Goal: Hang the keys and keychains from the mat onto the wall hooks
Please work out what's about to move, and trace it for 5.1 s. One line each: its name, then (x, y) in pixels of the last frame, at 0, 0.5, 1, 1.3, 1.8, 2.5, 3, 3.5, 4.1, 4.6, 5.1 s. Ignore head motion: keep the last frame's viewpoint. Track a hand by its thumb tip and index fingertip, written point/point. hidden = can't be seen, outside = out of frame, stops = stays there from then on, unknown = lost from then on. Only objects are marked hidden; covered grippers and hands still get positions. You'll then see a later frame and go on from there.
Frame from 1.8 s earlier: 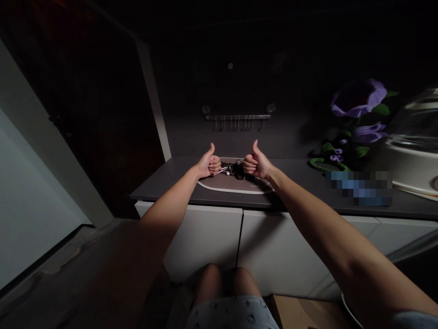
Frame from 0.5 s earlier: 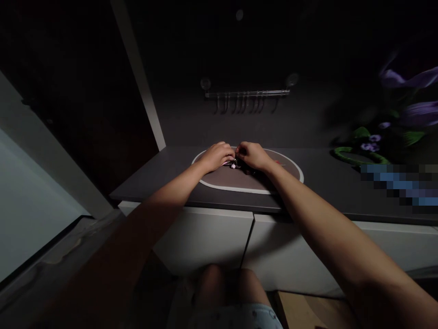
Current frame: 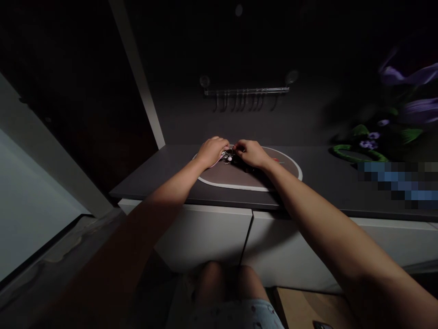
keychain with pink loop strap: (227, 156) (221, 156) (221, 154) (225, 154) (220, 135) (212, 112) (211, 116) (215, 120) stops
left hand: (228, 148)/(228, 150) (224, 141)/(225, 143) (224, 136)/(225, 138) (225, 137)/(226, 139) (216, 124)/(218, 130) (203, 131)/(205, 136) (205, 132)/(206, 137) (213, 136)/(215, 140) (231, 150)/(237, 149) (232, 155)/(237, 156) (228, 147)/(232, 149)
right hand: (238, 151)/(233, 150) (236, 150)/(232, 149) (230, 142)/(229, 142) (229, 140)/(231, 143) (229, 121)/(232, 125) (220, 103)/(220, 106) (221, 109)/(220, 111) unknown

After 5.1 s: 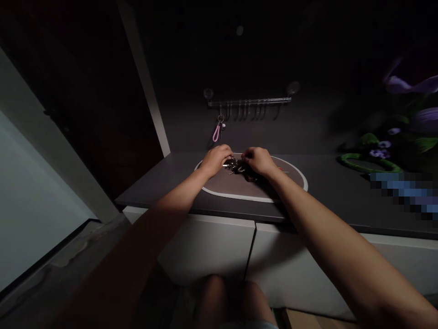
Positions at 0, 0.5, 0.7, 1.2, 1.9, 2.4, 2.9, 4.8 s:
left hand: (230, 157)/(234, 158) (226, 148)/(228, 147) (228, 148)/(227, 148) (230, 147)/(229, 147) (238, 154)/(236, 150) (233, 150)/(234, 148) (234, 149)/(230, 146) (214, 144)/(217, 143)
right hand: (245, 158)/(241, 157) (238, 154)/(235, 152) (234, 153)/(232, 152) (235, 149)/(232, 150) (236, 147)/(236, 148) stops

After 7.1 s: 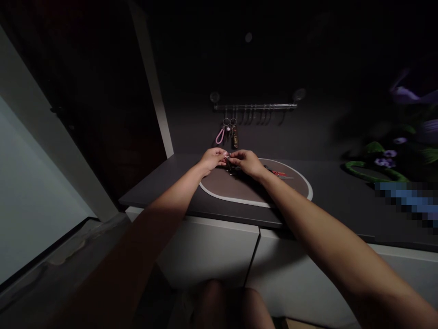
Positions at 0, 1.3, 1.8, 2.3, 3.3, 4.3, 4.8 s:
small silver key on ring: (227, 157) (244, 142) (239, 122) (235, 124) stops
left hand: (227, 153)/(228, 155) (229, 135)/(230, 139) (227, 145)/(227, 152) (228, 146)/(227, 152) (229, 151)/(230, 152) (236, 164)/(237, 167) (234, 164)/(235, 168)
right hand: (230, 160)/(229, 158) (243, 139)/(245, 140) (241, 121)/(241, 120) (237, 121)/(237, 119) (240, 128)/(243, 126) (247, 153)/(244, 150) (248, 156)/(245, 153)

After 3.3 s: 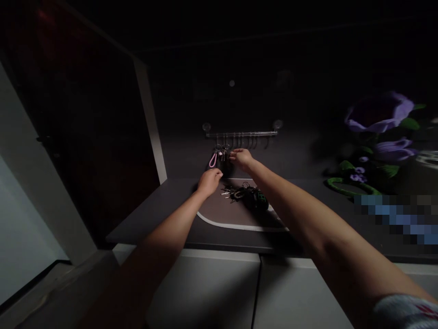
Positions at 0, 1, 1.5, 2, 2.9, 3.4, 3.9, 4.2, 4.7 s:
black-headed key on ring: hidden hidden (227, 191) (224, 179) (226, 178) (229, 177) (232, 173) (236, 158) (235, 147)
left hand: (221, 174)/(223, 175) (229, 186)/(230, 189) (227, 187)/(228, 191) (221, 176)/(223, 178) (228, 172)/(225, 172) (230, 172)/(227, 172) (227, 171)/(228, 170) (227, 176)/(228, 177) (227, 178)/(230, 179)
right hand: (230, 153)/(233, 151) (238, 176)/(235, 173) (240, 179)/(236, 176) (237, 180)/(232, 177) (228, 174)/(228, 172) (231, 172)/(230, 173) (234, 167)/(235, 169) (237, 154)/(238, 155) (235, 143)/(235, 143)

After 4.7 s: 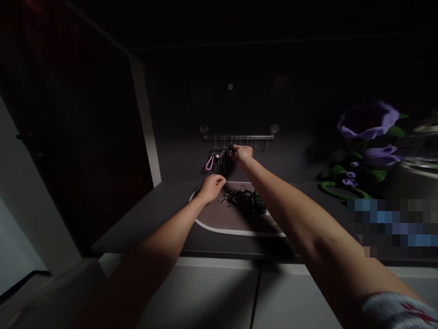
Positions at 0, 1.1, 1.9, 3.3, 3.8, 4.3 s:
bunch of metal keys: (225, 198) (225, 198) (225, 198) (226, 180) (226, 182) (233, 184)
left hand: (224, 181)/(227, 182) (225, 182)/(226, 183) (228, 199)/(226, 196) (224, 178)/(225, 180) (221, 177)/(223, 180) (229, 181)/(229, 184)
right hand: (233, 146)/(233, 146) (234, 155)/(234, 155) (233, 177)/(231, 178) (228, 180)/(228, 180) (232, 176)/(230, 178) (238, 173)/(236, 176)

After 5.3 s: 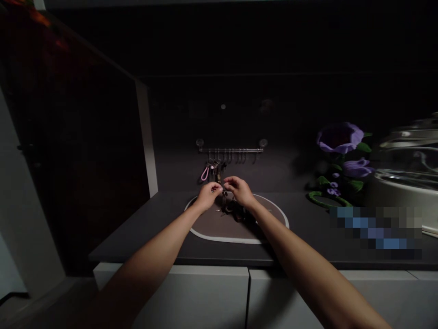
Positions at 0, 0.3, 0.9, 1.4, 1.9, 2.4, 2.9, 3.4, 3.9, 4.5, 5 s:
bunch of metal keys: (224, 194) (222, 193) (231, 167) stops
key with black fob: hidden hidden (222, 211) (222, 211) (222, 211) (222, 211) (222, 211) (223, 210) (217, 202) (222, 193) (224, 196)
left hand: (222, 188)/(223, 188) (223, 186)/(221, 187) (221, 188)/(220, 190) (220, 188)/(220, 191) (219, 189)/(220, 191) (221, 194)/(222, 194) (225, 209)/(227, 206) (224, 212)/(223, 209) (219, 203)/(219, 197) (221, 196)/(221, 191) (224, 195)/(224, 192)
right hand: (225, 185)/(224, 181) (222, 185)/(223, 187) (233, 160)/(233, 161) (230, 158)/(231, 159) (231, 162)/(231, 163) (232, 169)/(232, 167) (230, 175)/(231, 172) (231, 191)/(229, 189) (229, 197)/(226, 195) (226, 194)/(225, 192) (227, 191)/(226, 194)

